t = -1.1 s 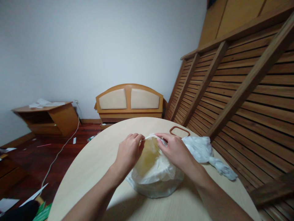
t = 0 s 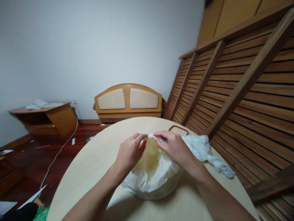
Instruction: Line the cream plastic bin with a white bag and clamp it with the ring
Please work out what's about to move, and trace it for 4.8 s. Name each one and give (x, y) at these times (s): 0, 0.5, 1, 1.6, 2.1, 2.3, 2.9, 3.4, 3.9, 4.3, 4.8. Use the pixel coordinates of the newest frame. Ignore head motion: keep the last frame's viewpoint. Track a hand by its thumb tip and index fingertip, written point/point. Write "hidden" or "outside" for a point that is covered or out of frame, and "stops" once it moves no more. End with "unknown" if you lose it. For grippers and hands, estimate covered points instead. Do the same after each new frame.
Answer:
cream plastic bin: (151, 165) (149, 165) (150, 170) (149, 171) (149, 167) (151, 167) (149, 167) (148, 168) (152, 172) (148, 167) (148, 166)
white plastic bag: (152, 172) (149, 176) (150, 180) (149, 179) (149, 175) (150, 174) (149, 174) (148, 178) (155, 181) (153, 177) (151, 176)
left hand: (143, 141)/(147, 138) (145, 143)/(148, 138) (146, 144)/(150, 139) (145, 142)/(147, 138) (142, 140)/(143, 137) (141, 140)/(143, 137) (148, 143)/(148, 131) (144, 141)/(145, 140) (146, 142)/(147, 139) (139, 137)/(141, 136) (139, 138)/(142, 135)
right hand: (156, 138)/(152, 136) (155, 159)/(152, 161) (152, 164)/(147, 165) (148, 162)/(144, 163) unknown

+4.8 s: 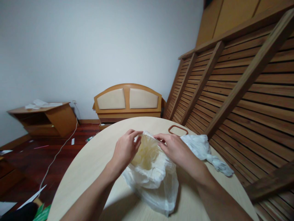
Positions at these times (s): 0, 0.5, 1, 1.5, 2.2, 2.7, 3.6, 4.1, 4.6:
cream plastic bin: (148, 165) (154, 164) (153, 162) (149, 165) (149, 160) (148, 150) (146, 152) (145, 156) (143, 151)
white plastic bag: (152, 174) (157, 170) (156, 167) (151, 174) (148, 169) (148, 154) (146, 156) (146, 157) (144, 152)
left hand: (139, 137)/(142, 134) (143, 141)/(145, 141) (141, 140)/(142, 140) (143, 144)/(141, 143) (139, 140)/(142, 139) (134, 145)/(137, 141) (133, 146)/(132, 141) (133, 146)/(133, 140) (131, 144)/(130, 141)
right hand: (159, 142)/(151, 138) (160, 141)/(153, 135) (162, 137)/(158, 134) (153, 155)/(146, 157) (145, 172)/(150, 171) (147, 169)/(144, 161) (149, 171)/(148, 166) (156, 173)/(153, 168) (152, 164)/(147, 162)

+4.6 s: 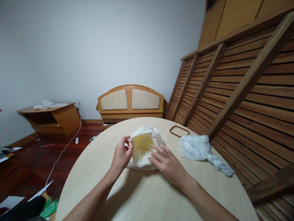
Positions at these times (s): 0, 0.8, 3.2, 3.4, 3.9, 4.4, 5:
white plastic bag: (145, 150) (145, 151) (145, 157) (145, 157) (146, 158) (145, 157) (147, 151)
left hand: (133, 142)/(132, 139) (135, 143)/(134, 146) stops
right hand: (153, 161)/(149, 160) (154, 159)/(147, 152) (138, 148)/(140, 146) (139, 148)/(141, 145) (135, 153)/(136, 149) (141, 153)/(143, 147) (133, 159)/(137, 155)

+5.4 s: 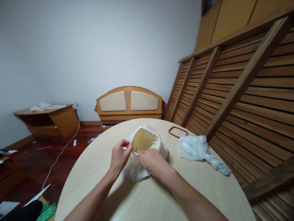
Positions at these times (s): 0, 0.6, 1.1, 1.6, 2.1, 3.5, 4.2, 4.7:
cream plastic bin: (145, 150) (148, 156) (147, 159) (152, 162) (152, 163) (151, 162) (150, 161) (148, 159)
white plastic bag: (144, 155) (148, 160) (148, 163) (151, 166) (152, 168) (152, 171) (149, 171) (148, 169)
left hand: (133, 142)/(131, 146) (134, 143)/(133, 146) (134, 141)/(133, 143) (136, 145)/(136, 149) (138, 150)/(138, 136) (143, 155)/(148, 143) (144, 154)/(146, 150) (144, 154)/(146, 150)
right hand: (137, 160)/(139, 155) (153, 136)/(150, 130) (157, 134)/(152, 129) (154, 139)/(149, 133) (155, 139)/(150, 136) (148, 159)/(147, 156) (152, 159)/(152, 158) (158, 155)/(157, 141)

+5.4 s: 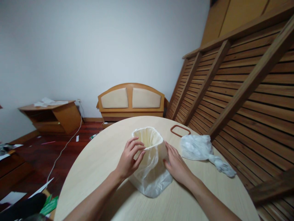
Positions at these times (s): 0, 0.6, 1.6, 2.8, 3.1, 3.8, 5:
cream plastic bin: (149, 155) (145, 151) (146, 145) (140, 147) (143, 146) (139, 144) (139, 142)
white plastic bag: (150, 163) (147, 157) (151, 151) (144, 152) (147, 150) (143, 148) (142, 144)
left hand: (143, 151)/(145, 150) (139, 145)/(140, 144) (135, 144)/(138, 143) (130, 138)/(131, 137) (133, 140)/(134, 138) (125, 134)/(124, 132) (122, 132)/(121, 131)
right hand: (166, 159)/(163, 142) (158, 167)/(162, 167) (152, 178)/(149, 178) (156, 176)/(158, 177) (141, 186)/(136, 177) (146, 182)/(151, 182) (151, 164)/(151, 159)

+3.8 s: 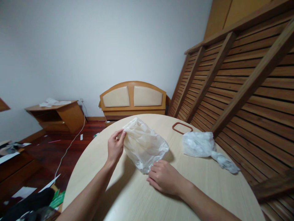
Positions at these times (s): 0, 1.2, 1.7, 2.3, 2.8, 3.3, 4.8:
cream plastic bin: (141, 141) (140, 140) (141, 137) (145, 143) (151, 149) (157, 153) (156, 150)
white plastic bag: (145, 145) (144, 141) (143, 137) (148, 148) (153, 156) (159, 160) (157, 157)
left hand: (126, 131)/(125, 130) (123, 130)/(123, 129) (122, 130)/(122, 130) (133, 136)/(134, 134) (142, 145)/(145, 143) (152, 156)/(155, 150) unknown
right hand: (148, 178)/(152, 178) (153, 161)/(153, 156) (158, 154)/(157, 148) (171, 145)/(171, 140) (164, 160)/(163, 148) (162, 162)/(169, 133) (167, 168)/(164, 140)

